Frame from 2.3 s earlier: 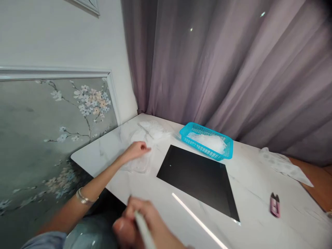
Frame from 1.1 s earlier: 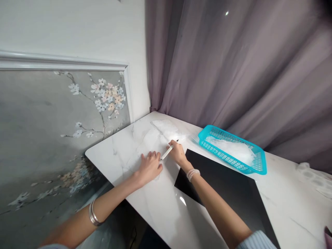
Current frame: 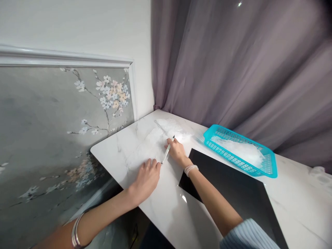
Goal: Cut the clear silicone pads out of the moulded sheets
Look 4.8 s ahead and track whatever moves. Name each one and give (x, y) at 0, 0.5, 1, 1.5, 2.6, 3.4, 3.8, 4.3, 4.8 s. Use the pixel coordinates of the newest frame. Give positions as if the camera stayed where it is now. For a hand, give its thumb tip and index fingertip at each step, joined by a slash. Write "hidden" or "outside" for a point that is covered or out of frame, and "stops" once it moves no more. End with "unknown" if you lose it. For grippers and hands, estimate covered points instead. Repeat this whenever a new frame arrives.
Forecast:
white-handled craft knife: (167, 151) (203, 139) (264, 169) (282, 162) (273, 165) (271, 185) (279, 193) outside outside
clear silicone pad: hidden (171, 141) (190, 158) (210, 158) (212, 158) (213, 161) (215, 163) outside hidden
left hand: (154, 170)/(158, 169) (159, 159)/(162, 151) (182, 156)/(187, 149) (199, 161)/(201, 146) (199, 159)/(206, 146) (207, 161)/(217, 159) (206, 159)/(209, 157) unknown
right hand: (169, 146)/(169, 145) (178, 133)/(189, 139) (208, 155)/(226, 160) (231, 156)/(248, 159) (228, 157)/(247, 162) (222, 163)/(247, 175) (221, 160)/(244, 171) outside (310, 205)/(320, 217)

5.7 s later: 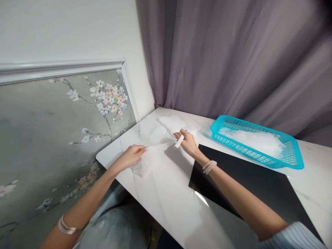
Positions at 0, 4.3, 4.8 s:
white-handled craft knife: (179, 141) hidden outside
moulded clear silicone sheet: (155, 152) (300, 159) (241, 190)
left hand: (147, 148)/(143, 157) (220, 152)/(225, 148) (182, 179)/(198, 181)
right hand: (176, 134)/(180, 139) outside outside

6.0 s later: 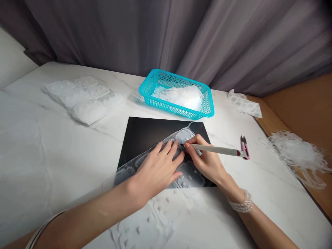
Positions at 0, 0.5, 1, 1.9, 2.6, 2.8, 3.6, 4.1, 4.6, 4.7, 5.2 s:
white-handled craft knife: (213, 149) (218, 157) (200, 170) (302, 166) (236, 179) (220, 163) (281, 194) (288, 190) (294, 187) (301, 192) (279, 184)
moulded clear silicone sheet: (153, 183) (153, 183) (153, 183) (167, 197) (160, 193) (161, 191) (160, 204) stops
clear silicone pad: (184, 136) (184, 136) (184, 136) (201, 143) (191, 166) (184, 156) (195, 160) (194, 155) stops
left hand: (183, 170)/(183, 150) (182, 170)/(182, 150) (181, 171)/(179, 149) (189, 139)/(193, 149) (200, 159)/(197, 163) (192, 152)/(190, 160) (201, 153)/(208, 145) (189, 146)/(199, 140) (181, 144)/(193, 136) (181, 144)/(194, 136) (183, 145)/(196, 138)
right hand: (187, 144)/(187, 148) (188, 148)/(190, 154) (185, 151)/(177, 148) (238, 150)/(224, 145) (198, 149)/(216, 156) (209, 139)/(221, 150) (219, 151)/(241, 162) (220, 159)/(242, 163) (226, 154)/(245, 163) (228, 156)/(245, 166) (219, 154)/(240, 163)

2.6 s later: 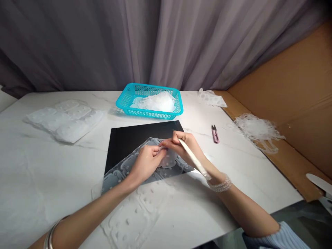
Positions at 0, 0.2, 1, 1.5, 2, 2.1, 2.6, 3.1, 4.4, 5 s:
white-handled craft knife: (193, 158) (188, 150) (215, 158) (219, 154) (221, 151) (223, 153) (214, 152) (191, 178) (216, 143) (172, 103)
moulded clear silicone sheet: (141, 185) (143, 185) (141, 193) (141, 193) (141, 193) (141, 193) (141, 193) (141, 193) (141, 193) (137, 186)
clear silicone pad: (167, 158) (162, 152) (166, 151) (165, 147) (165, 147) (164, 147) (166, 148) (160, 149) (175, 138) (164, 103)
left hand: (170, 150)/(171, 155) (163, 146)/(165, 153) (163, 144)/(170, 137) (157, 141)/(165, 135) (151, 141)/(163, 133) (150, 141)/(163, 133) (151, 141)/(164, 134) (148, 138)/(159, 134) (159, 145)/(163, 142) (154, 152)/(163, 142)
right hand: (165, 142)/(180, 144) (177, 133)/(187, 140) (176, 139)/(194, 144) (177, 145)/(196, 145) (180, 140)/(198, 144) (181, 141)/(197, 146) (177, 142)/(195, 145) (170, 163)/(184, 171) (183, 135)/(197, 140) (166, 92)/(172, 99)

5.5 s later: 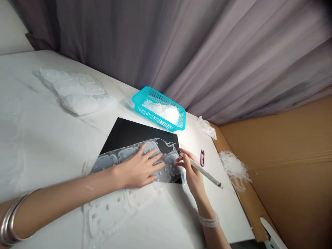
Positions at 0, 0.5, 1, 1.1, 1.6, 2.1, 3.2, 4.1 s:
white-handled craft knife: (202, 171) (190, 161) (186, 164) (191, 169) (180, 186) (203, 163) (188, 179) (197, 187)
clear silicone pad: (173, 163) (173, 163) (173, 163) (173, 163) (173, 163) (174, 152) (155, 174) (160, 161)
left hand: (157, 175)/(166, 163) (153, 169)/(164, 164) (152, 168)/(163, 164) (152, 169)/(163, 163) (156, 172)/(162, 162) (160, 176)/(165, 161) (168, 159)/(174, 163) (162, 149)/(173, 148)
right hand: (185, 155)/(179, 150) (172, 157)/(168, 159) (169, 159)/(166, 162) (171, 162)/(168, 163) (167, 167)/(161, 159) (190, 153)/(186, 149) (162, 162)/(177, 165) (172, 158)/(186, 168)

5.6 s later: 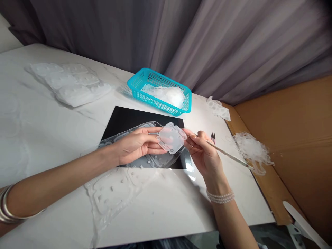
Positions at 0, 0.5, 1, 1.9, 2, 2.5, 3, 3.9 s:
white-handled craft knife: (226, 154) (215, 147) (211, 146) (202, 146) (194, 145) (184, 150) (179, 165) (202, 144)
moulded clear silicone sheet: (126, 167) (126, 167) (127, 162) (130, 150) stops
clear silicone pad: (172, 138) (177, 126) (173, 96) stops
clear silicone pad: (162, 159) (162, 159) (160, 154) (160, 141) (159, 140) (158, 139) (158, 139) (164, 142)
left hand: (162, 140)/(171, 131) (155, 130)/(162, 128) (153, 204)/(165, 186) (152, 171)/(160, 155) (154, 171)/(160, 154) (154, 171)/(158, 152) (152, 170)/(157, 150) (148, 170)/(155, 149)
right hand: (191, 135)/(203, 145) (186, 127)/(199, 135) unknown

